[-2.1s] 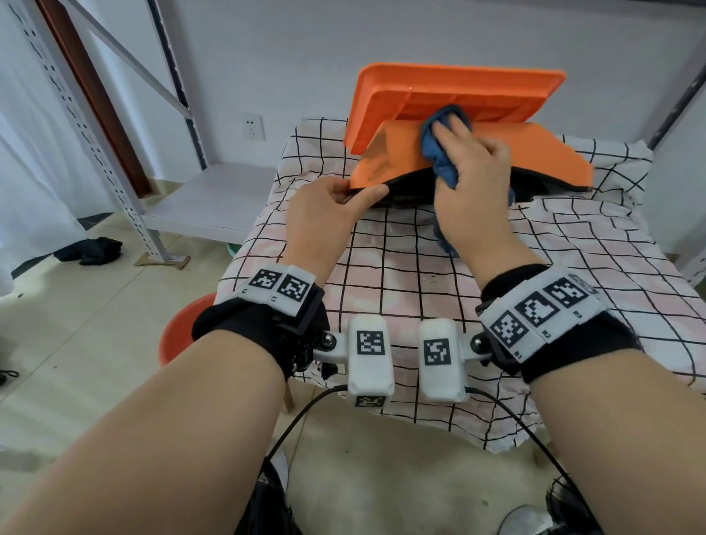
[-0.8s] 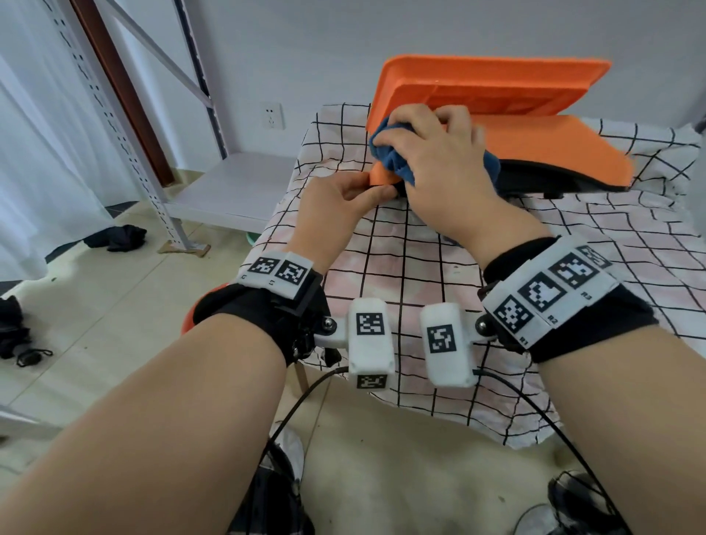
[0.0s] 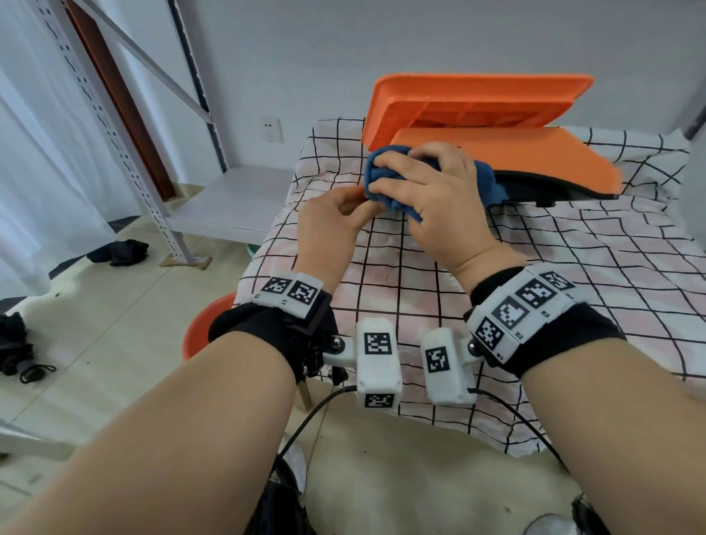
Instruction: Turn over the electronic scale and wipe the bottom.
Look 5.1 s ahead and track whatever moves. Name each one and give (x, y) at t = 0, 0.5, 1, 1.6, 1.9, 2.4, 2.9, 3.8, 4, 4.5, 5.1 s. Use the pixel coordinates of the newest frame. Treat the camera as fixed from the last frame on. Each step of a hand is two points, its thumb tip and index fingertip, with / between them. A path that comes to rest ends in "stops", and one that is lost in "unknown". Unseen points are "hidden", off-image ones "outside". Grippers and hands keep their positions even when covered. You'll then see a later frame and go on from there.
orange electronic scale: (492, 135) (484, 133) (489, 117) (483, 128) (483, 129) (483, 125) (485, 127) (486, 122) (481, 123) (480, 116) (485, 123)
blue cleaning cloth: (406, 179) (432, 180) (444, 151) (488, 178) (498, 207) (444, 197) (399, 187) (482, 150) (544, 148) (499, 136) (477, 186)
left hand: (383, 197)/(376, 187) (379, 197)/(378, 185) (379, 180)/(382, 181) (379, 190)/(381, 185) (379, 191)/(378, 181) (376, 199)/(380, 189) (372, 192)/(378, 190) (376, 181)/(377, 176) (378, 175)/(377, 174) (381, 169)/(379, 167) (376, 183)/(374, 180)
right hand: (388, 191)/(371, 180) (433, 187)/(408, 177) (444, 183)/(420, 139) (483, 213)/(475, 157) (527, 189)/(523, 144) (476, 162)/(455, 129) (399, 201)/(382, 147) (419, 169)/(414, 124) (502, 166)/(504, 106) (475, 169)/(466, 114) (479, 201)/(454, 175)

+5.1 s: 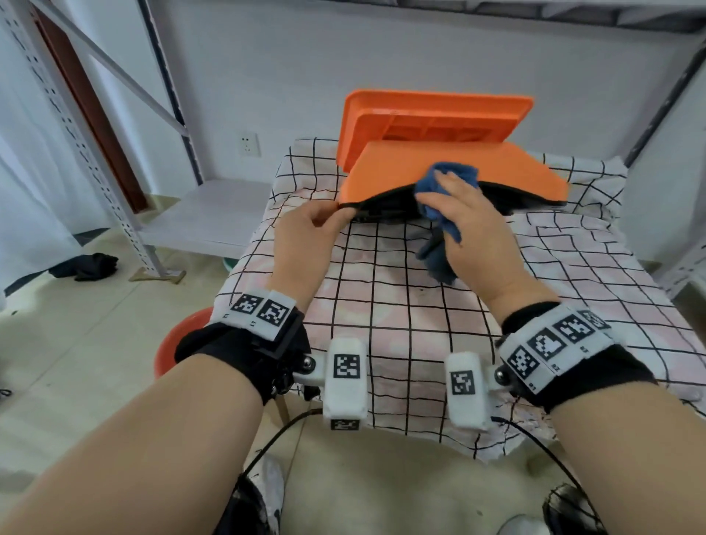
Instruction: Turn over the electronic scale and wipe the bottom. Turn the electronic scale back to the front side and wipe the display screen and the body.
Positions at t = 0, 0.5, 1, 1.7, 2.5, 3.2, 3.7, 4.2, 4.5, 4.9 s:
orange electronic scale: (447, 152) (432, 224) (431, 228) (439, 223) (431, 220) (465, 235) (468, 237) (460, 195) (447, 209) (453, 208)
blue cleaning cloth: (441, 210) (419, 321) (374, 228) (390, 71) (304, 267) stops
left hand: (349, 205)/(348, 202) (340, 258)/(336, 273) (353, 203)/(355, 187) (343, 48)/(329, 54) (311, 189)/(300, 176) (403, 159)/(384, 160) (390, 163)/(368, 172) (365, 148)/(344, 179) (353, 158)/(330, 192) (358, 157)/(332, 187)
right hand: (444, 222)/(421, 198) (414, 302)/(397, 286) (368, 188)/(373, 162) (474, 232)/(481, 254) (488, 230)/(519, 219) (573, 217)/(577, 213) (544, 232)/(557, 239) (590, 157)/(600, 148) (522, 151)/(543, 158) (517, 171)/(539, 174)

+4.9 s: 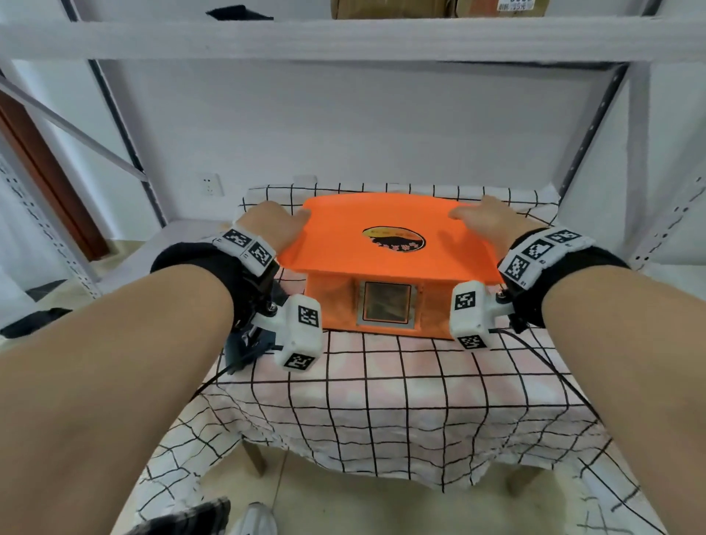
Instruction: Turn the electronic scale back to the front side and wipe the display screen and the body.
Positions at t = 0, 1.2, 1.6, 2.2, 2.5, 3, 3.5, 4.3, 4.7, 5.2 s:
orange electronic scale: (393, 260) (378, 330) stops
blue cleaning cloth: (248, 336) (230, 330) (293, 366) (357, 400) (370, 386) (338, 391) (330, 400) (323, 366) (326, 362) (342, 377)
left hand: (305, 210)/(283, 241) (235, 271)/(233, 271) (278, 263)/(272, 268) (327, 284)/(330, 322) (335, 336)/(332, 339) (341, 342)/(332, 302) (345, 322)/(335, 296) (319, 303)/(306, 282) (305, 295)/(290, 276) (314, 311)/(310, 278)
right hand: (454, 214)/(477, 213) (316, 323)/(313, 299) (310, 329)/(322, 296) (392, 291)/(388, 303) (412, 272)/(406, 289) (385, 341)/(404, 354) (341, 328)/(346, 331) (360, 316)/(346, 332) (375, 308)/(362, 309) (371, 341)/(368, 313)

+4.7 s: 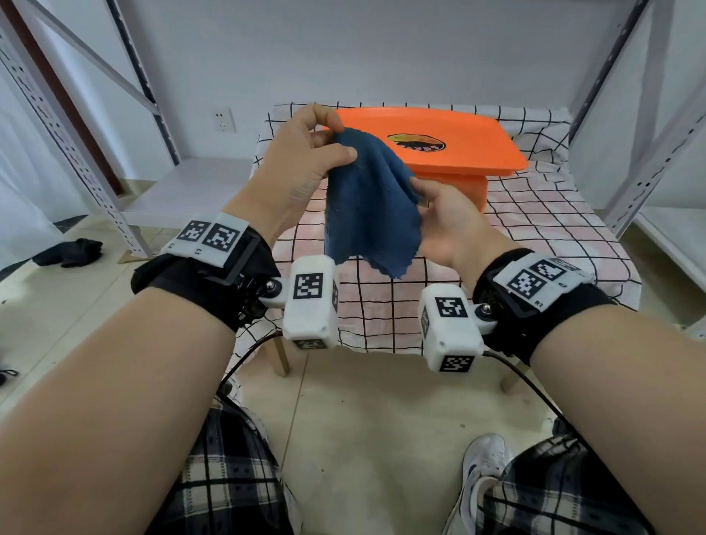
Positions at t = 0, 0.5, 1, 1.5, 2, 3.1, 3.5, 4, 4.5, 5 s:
orange electronic scale: (425, 160) (425, 160) (425, 160) (425, 160) (421, 163) (431, 164) (440, 166) (437, 167) stops
blue cleaning cloth: (372, 204) (385, 215) (417, 232) (423, 256) (527, 188) (498, 164) (437, 194) (389, 205) (350, 171) (334, 210)
left hand: (351, 156)/(342, 132) (359, 169)/(357, 139) (365, 182)/(370, 162) (383, 219)/(389, 212) (337, 161)/(342, 153) (359, 151)/(346, 150) (359, 170)/(344, 160) (338, 183)/(346, 161) (292, 184)/(303, 150) (293, 168)/(303, 148)
right hand: (406, 181)/(394, 184) (403, 203)/(400, 184) (415, 194)/(420, 194) (420, 219)/(414, 219) (542, 153)/(551, 159) (503, 166)/(486, 157) (447, 183)/(430, 179) (393, 186)/(388, 190) (359, 128)/(349, 135) (311, 200)/(322, 171)

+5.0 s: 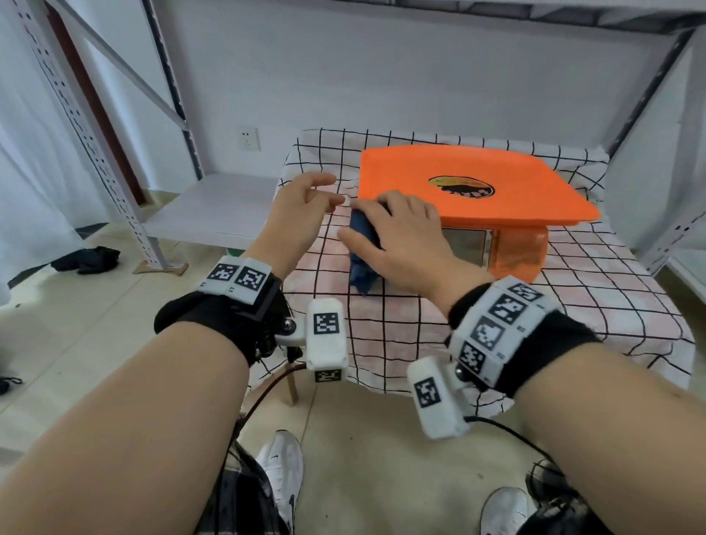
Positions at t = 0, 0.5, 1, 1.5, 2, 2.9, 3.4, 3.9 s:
orange electronic scale: (469, 207) (469, 207) (478, 210) (481, 211) (494, 206) (498, 207) (488, 207) (480, 195)
blue cleaning cloth: (364, 245) (398, 241) (469, 208) (534, 215) (462, 217) (454, 196) (516, 201) (514, 175)
left hand: (324, 200)/(335, 178) (369, 205)/(370, 181) (390, 215)/(382, 210) (404, 191)/(395, 193) (407, 190)/(399, 190) (424, 181)/(413, 185) (411, 182)/(403, 187) (376, 150)/(380, 142)
right hand: (342, 235)/(354, 203) (406, 231)/(388, 212) (474, 184)/(476, 157) (537, 198)/(516, 202) (469, 192)/(448, 193) (455, 190)/(453, 187) (514, 193)/(515, 190) (495, 161)/(501, 151)

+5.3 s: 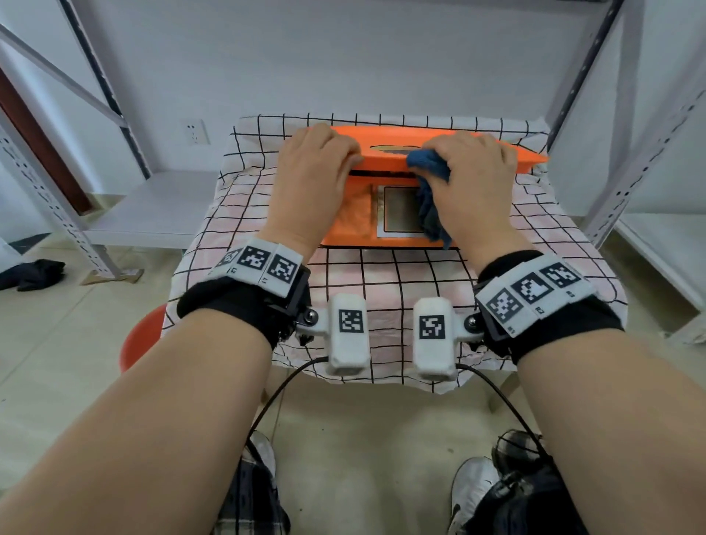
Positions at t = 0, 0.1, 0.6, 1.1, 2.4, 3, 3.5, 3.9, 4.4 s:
orange electronic scale: (414, 182) (415, 180) (419, 184) (419, 183) (403, 197) (421, 168) (416, 160) (414, 138) (420, 153)
blue cleaning cloth: (429, 190) (445, 189) (511, 196) (510, 210) (463, 246) (475, 259) (444, 234) (445, 220) (450, 245)
left hand: (357, 150)/(351, 155) (357, 148)/(352, 154) (363, 152)/(359, 159) (357, 154)/(352, 162) (325, 201)/(314, 198) (330, 109)/(322, 106) (328, 123)/(279, 81) (343, 172)/(285, 179) (358, 193)/(347, 196)
right hand: (416, 155)/(422, 155) (434, 154)/(438, 153) (511, 160)/(509, 151) (527, 176)/(533, 182) (480, 206)/(491, 215) (453, 190)/(465, 205) (422, 223)/(432, 212) (425, 195)/(431, 179) (426, 212)/(436, 189)

